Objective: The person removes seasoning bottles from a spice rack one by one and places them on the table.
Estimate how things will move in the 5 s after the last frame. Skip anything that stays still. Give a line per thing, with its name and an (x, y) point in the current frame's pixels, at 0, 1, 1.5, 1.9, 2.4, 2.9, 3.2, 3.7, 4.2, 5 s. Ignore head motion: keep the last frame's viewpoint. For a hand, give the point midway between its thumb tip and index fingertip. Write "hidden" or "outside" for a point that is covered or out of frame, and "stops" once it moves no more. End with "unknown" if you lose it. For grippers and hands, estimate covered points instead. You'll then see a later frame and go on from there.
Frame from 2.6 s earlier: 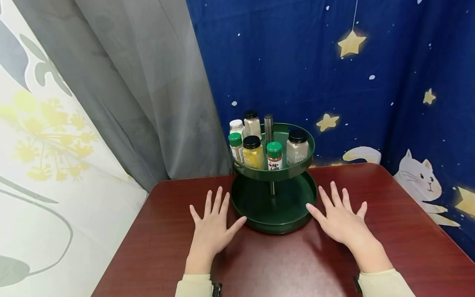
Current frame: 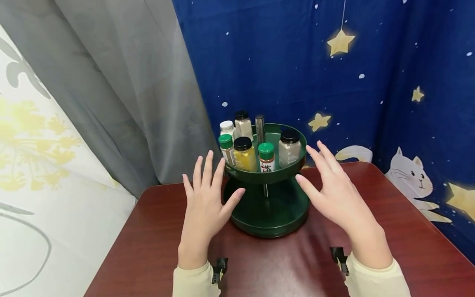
black-capped jar of gray seasoning: (289, 148) (289, 148) (288, 150) (289, 150) (290, 139) (310, 157) (313, 189) (321, 211) (329, 229) (344, 243)
right hand: (299, 161) (284, 132) (280, 135) (279, 135) (285, 123) (308, 139) (310, 172) (314, 198) (319, 218) (334, 232)

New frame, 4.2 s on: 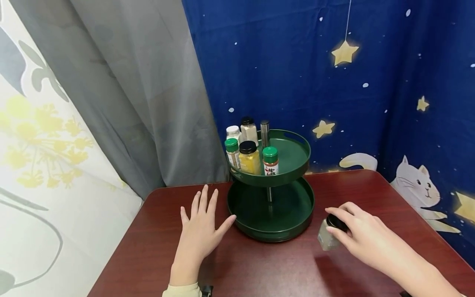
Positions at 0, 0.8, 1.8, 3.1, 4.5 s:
black-capped jar of gray seasoning: (332, 233) (347, 248) stops
right hand: (323, 222) (338, 238) (341, 239) (324, 221) (289, 167)

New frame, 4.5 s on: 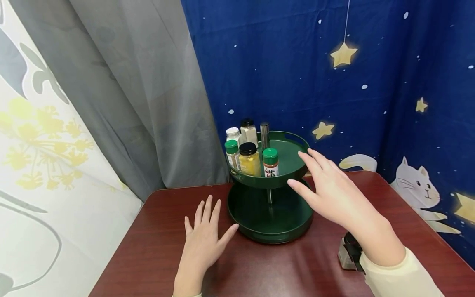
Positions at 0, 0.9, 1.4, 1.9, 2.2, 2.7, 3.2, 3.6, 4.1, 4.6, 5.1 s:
green-capped bottle of red seasoning: (271, 163) (271, 163) (271, 163) (270, 163) (270, 163) (271, 163) (271, 163) (272, 160) (276, 156) (287, 156) (301, 193)
right hand: (290, 168) (264, 160) (264, 162) (262, 160) (262, 160) (264, 158) (264, 157) (266, 154) (270, 147) (282, 149) (294, 182)

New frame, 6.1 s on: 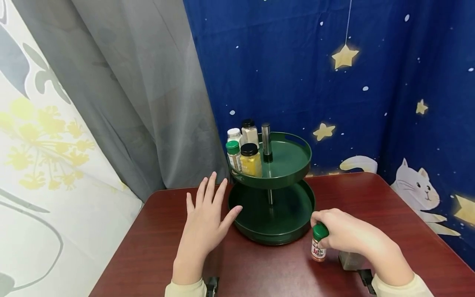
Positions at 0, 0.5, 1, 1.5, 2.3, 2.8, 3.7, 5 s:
green-capped bottle of red seasoning: (320, 243) (320, 248) (324, 251) stops
left hand: (229, 194) (220, 191) (220, 190) unknown

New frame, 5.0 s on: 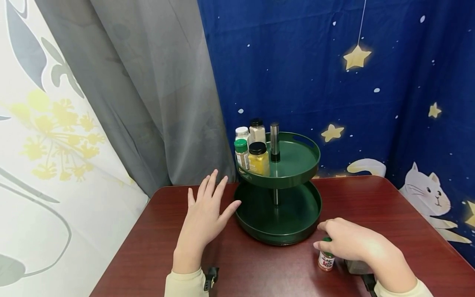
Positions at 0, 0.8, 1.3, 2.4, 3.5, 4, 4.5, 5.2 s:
right hand: (313, 240) (311, 238) (304, 232) (256, 146) (246, 149) stops

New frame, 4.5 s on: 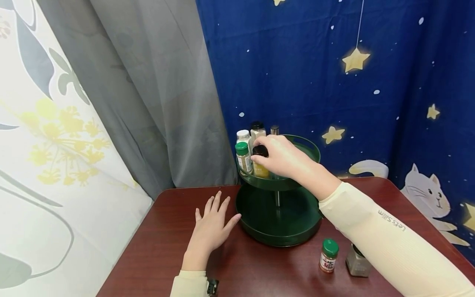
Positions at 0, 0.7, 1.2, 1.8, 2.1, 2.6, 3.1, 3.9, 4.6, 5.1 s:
black-capped jar of yellow seasoning: (260, 163) (261, 163) (264, 161) (268, 149) (270, 150) (277, 161) (283, 194) (299, 237) (303, 251) (302, 256)
right hand: (249, 153) (249, 153) (251, 150) (257, 133) (259, 133) (268, 143) (276, 176) (286, 228) (290, 244) (291, 251)

